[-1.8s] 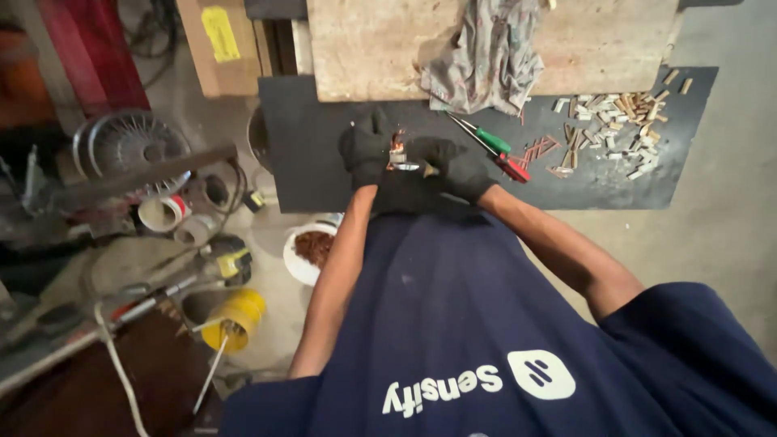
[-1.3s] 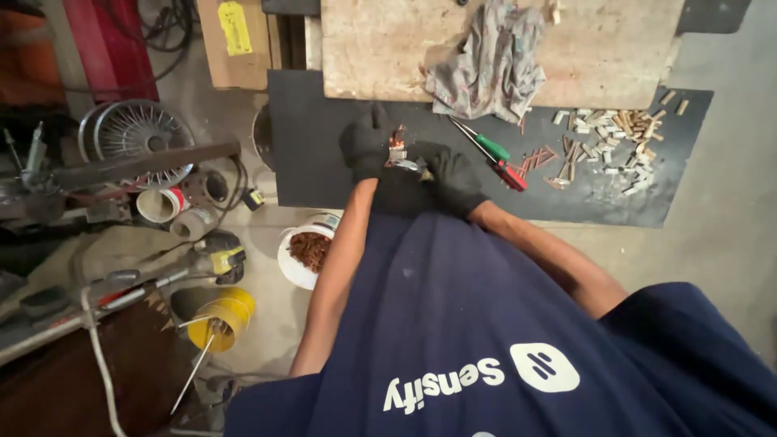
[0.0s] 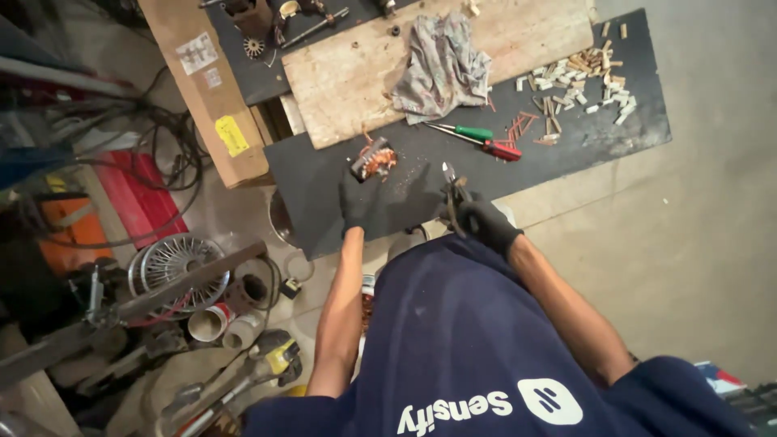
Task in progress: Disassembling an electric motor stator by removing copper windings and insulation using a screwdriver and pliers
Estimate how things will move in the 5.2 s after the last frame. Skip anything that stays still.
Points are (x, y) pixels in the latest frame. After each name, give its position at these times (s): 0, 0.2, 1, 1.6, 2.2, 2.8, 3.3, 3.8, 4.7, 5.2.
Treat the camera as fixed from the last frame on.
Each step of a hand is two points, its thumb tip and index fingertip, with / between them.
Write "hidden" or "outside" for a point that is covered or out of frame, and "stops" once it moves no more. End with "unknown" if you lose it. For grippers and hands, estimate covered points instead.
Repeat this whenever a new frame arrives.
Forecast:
square motor stator with copper windings: (373, 160) (377, 164) (403, 134) (381, 136) (393, 137) (410, 111) (416, 101) (425, 104) (390, 136) (395, 144)
dark-handled cutting pliers: (455, 191) (456, 188) (485, 178) (460, 187) (448, 206) (416, 184) (446, 176) (462, 184) (494, 161) (499, 124)
left hand: (382, 172)/(369, 154) (387, 152)/(372, 150) (427, 148)/(376, 142) (396, 142)/(344, 125) (411, 149)/(359, 118) (411, 104)/(383, 92) (369, 98)/(380, 83) (426, 103)/(381, 74) (388, 123)/(364, 97) (416, 163)/(385, 98)
right hand: (439, 216)/(438, 202) (468, 220)/(454, 198) (523, 178)/(463, 175) (518, 206)/(456, 189) (502, 241)/(471, 226) (458, 233)/(413, 225) (456, 241)/(434, 232) (490, 210)/(484, 197) (505, 184)/(493, 184) (527, 144)/(491, 121)

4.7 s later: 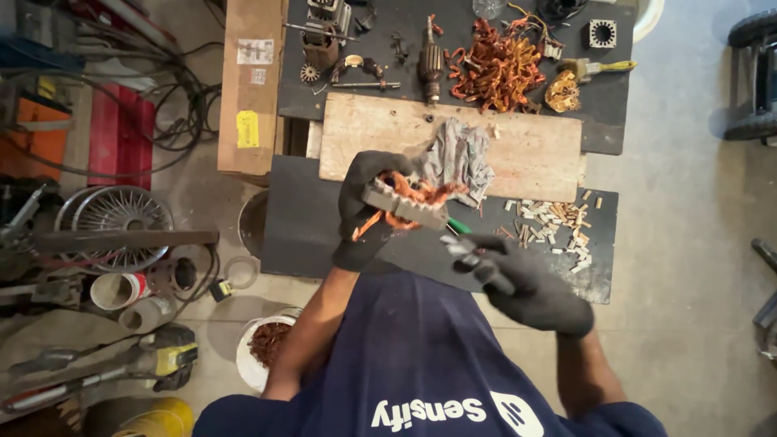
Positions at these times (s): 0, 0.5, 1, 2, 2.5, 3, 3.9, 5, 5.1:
square motor stator with copper windings: (404, 204) (412, 217) (416, 221) (405, 206) (392, 198) (361, 234) (398, 276) (385, 215) (387, 217)
dark-handled cutting pliers: (478, 262) (492, 235) (486, 253) (452, 240) (459, 204) (503, 146) (444, 216) (449, 219) (448, 224)
bundle of copper wire strands: hidden (466, 213) (462, 223) (426, 203) (445, 158) (503, 99) hidden hidden hidden
bundle of copper wire strands: hidden hidden hidden hidden hidden hidden (410, 238) (423, 210) (424, 215)
left hand: (408, 194)/(398, 164) (423, 240)/(419, 178) (421, 221)/(425, 183) (414, 205)/(399, 170) (397, 172)/(373, 171) (367, 236)/(344, 222) (413, 270)/(402, 249) (377, 196)/(378, 185) (379, 199)/(381, 190)
right hand: (479, 285)/(470, 280) (507, 260)/(488, 230) (491, 283)/(475, 280) (447, 249)/(449, 253) (443, 222)/(449, 221) (488, 155)/(483, 151) (451, 218)/(439, 217) (447, 231)/(456, 195) (448, 237)/(445, 204)

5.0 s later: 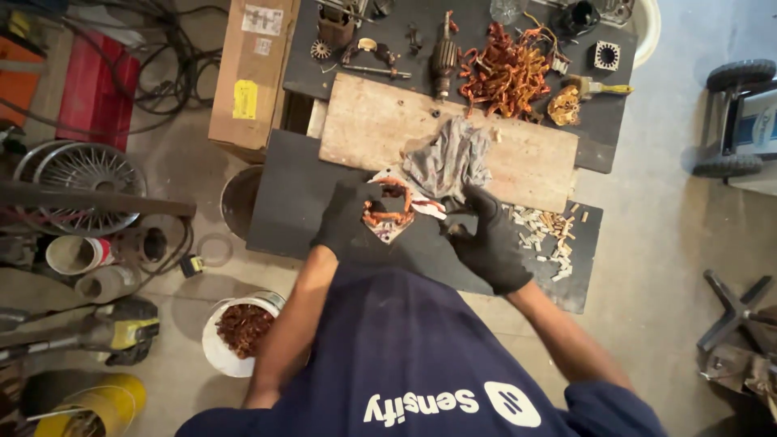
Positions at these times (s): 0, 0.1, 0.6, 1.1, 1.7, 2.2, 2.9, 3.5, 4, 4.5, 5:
square motor stator with copper windings: (388, 205) (390, 207) (390, 201) (357, 180) (330, 225) (334, 223) (360, 223) (369, 219) (379, 214) (368, 227) (371, 207)
dark-handled cutting pliers: (453, 216) (450, 220) (434, 232) (488, 190) (519, 119) (512, 146) (457, 251) (431, 266) (429, 276) (440, 276) (435, 272)
bundle of copper wire strands: (427, 204) (428, 209) (428, 208) (498, 155) (530, 88) hidden hidden hidden hidden hidden hidden
left hand: (383, 184)/(384, 174) (386, 188)/(387, 179) (387, 198)/(395, 175) (353, 172)/(352, 165) (342, 240)/(333, 248) (344, 231)/(340, 228) (341, 233)/(351, 224) (337, 247)/(341, 192) (331, 218)/(348, 186) (332, 210)/(356, 210) (330, 183)/(352, 184)
right hand: (448, 227)/(463, 192) (448, 234)/(451, 200) (430, 259)/(426, 227) (477, 196)/(475, 205) (510, 117)/(508, 120) (508, 160)/(502, 153) (463, 278)/(458, 253) (421, 301)/(412, 278) (427, 302)/(415, 282) (440, 295)/(430, 281) (440, 286)/(427, 274)

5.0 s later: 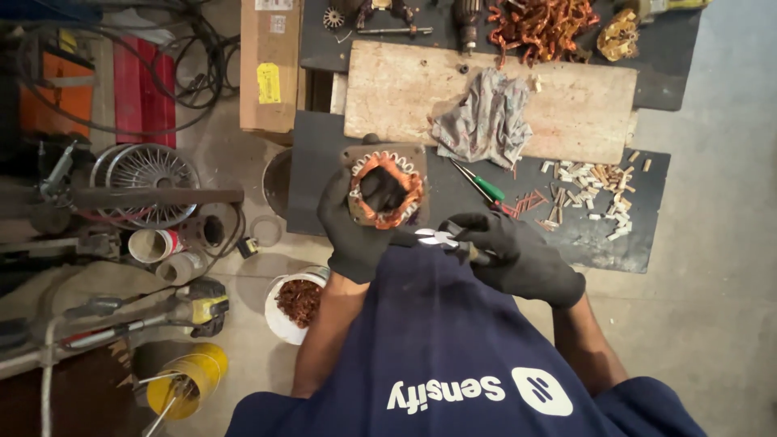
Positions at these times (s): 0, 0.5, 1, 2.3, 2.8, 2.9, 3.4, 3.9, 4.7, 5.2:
square motor stator with copper windings: (386, 187) (399, 154) (399, 170) (384, 186) (396, 187) (399, 188) (408, 183) (412, 184) (423, 197) (413, 200)
dark-handled cutting pliers: (461, 246) (473, 209) (449, 235) (411, 210) (422, 210) (424, 210) (437, 215) (437, 217) (446, 227) (433, 235)
left hand: (342, 166)/(364, 165) (367, 180)/(373, 163) (383, 188)/(369, 150) (386, 177)/(374, 171) (388, 164)/(386, 171) (383, 166)/(383, 172) (398, 162)/(396, 166) (403, 164)/(404, 166) (421, 172)/(400, 173) (404, 183)/(396, 176)
right hand: (467, 261)/(453, 250) (472, 228)/(466, 224) (446, 265)/(438, 244) (410, 224)/(418, 207) (419, 216)/(420, 199) (418, 217)/(422, 199) (436, 227)/(439, 220) (441, 235)/(441, 225) (444, 240)/(457, 220) (435, 240)/(451, 229)

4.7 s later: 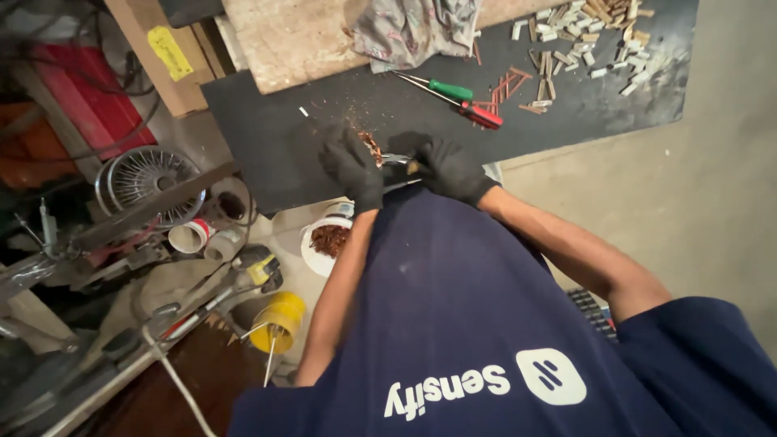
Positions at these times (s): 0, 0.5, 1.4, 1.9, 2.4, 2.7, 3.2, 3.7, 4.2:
square motor stator with copper windings: (367, 148) (362, 149) (362, 155) (359, 156) (358, 154) (361, 160) (364, 157) (363, 155) (370, 173)
dark-handled cutting pliers: (410, 165) (408, 169) (418, 159) (419, 164) (403, 166) (409, 170) (409, 168) (417, 155) (432, 128)
left hand: (352, 121)/(331, 130) (345, 134)/(333, 129) (334, 141)/(322, 142) (340, 150)/(327, 140) (345, 147)/(335, 135) (338, 150)/(323, 148) (339, 143)/(327, 142) (332, 148)/(324, 145) (347, 158)/(351, 149)
right hand: (414, 179)/(421, 153) (410, 174)/(427, 154) (427, 144)/(441, 135) (432, 160)/(407, 147) (403, 172)/(412, 147) (413, 165)/(420, 145) (416, 174)/(415, 141) (409, 166)/(413, 155) (431, 163)/(434, 146)

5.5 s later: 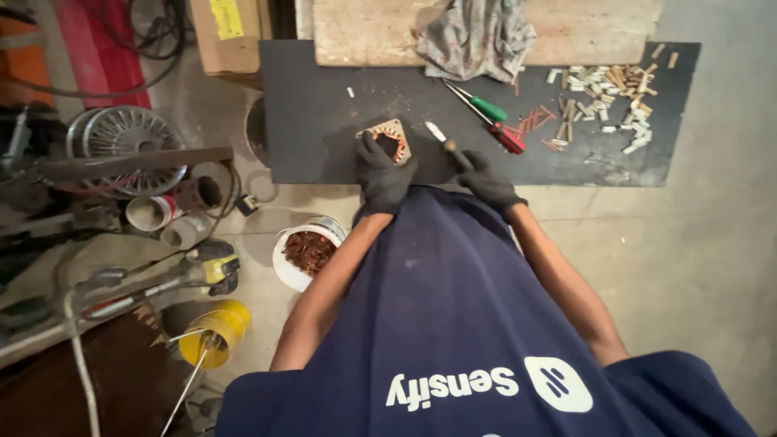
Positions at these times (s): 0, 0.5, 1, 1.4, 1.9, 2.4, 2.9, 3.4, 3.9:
square motor stator with copper windings: (385, 143) (384, 136) (376, 134) (372, 134) (377, 130) (377, 124) (376, 125) (368, 80) (373, 84)
dark-handled cutting pliers: (448, 144) (450, 151) (434, 150) (424, 148) (419, 141) (416, 139) (420, 153) (426, 116) (439, 126)
left hand: (415, 161)/(366, 132) (404, 150)/(364, 116) (388, 142)/(350, 110) (372, 117)/(347, 100) (373, 128)/(350, 106) (377, 121)/(358, 100) (380, 128)/(368, 117) (370, 55)/(352, 55) (371, 61)/(360, 47)
right hand: (454, 177)/(461, 152) (469, 184)/(456, 163) (451, 182)/(439, 163) (455, 179)/(432, 150) (436, 158)/(420, 143) (431, 156)/(415, 132) (435, 156)/(417, 127) (437, 138)/(420, 108) (439, 171)/(427, 111)

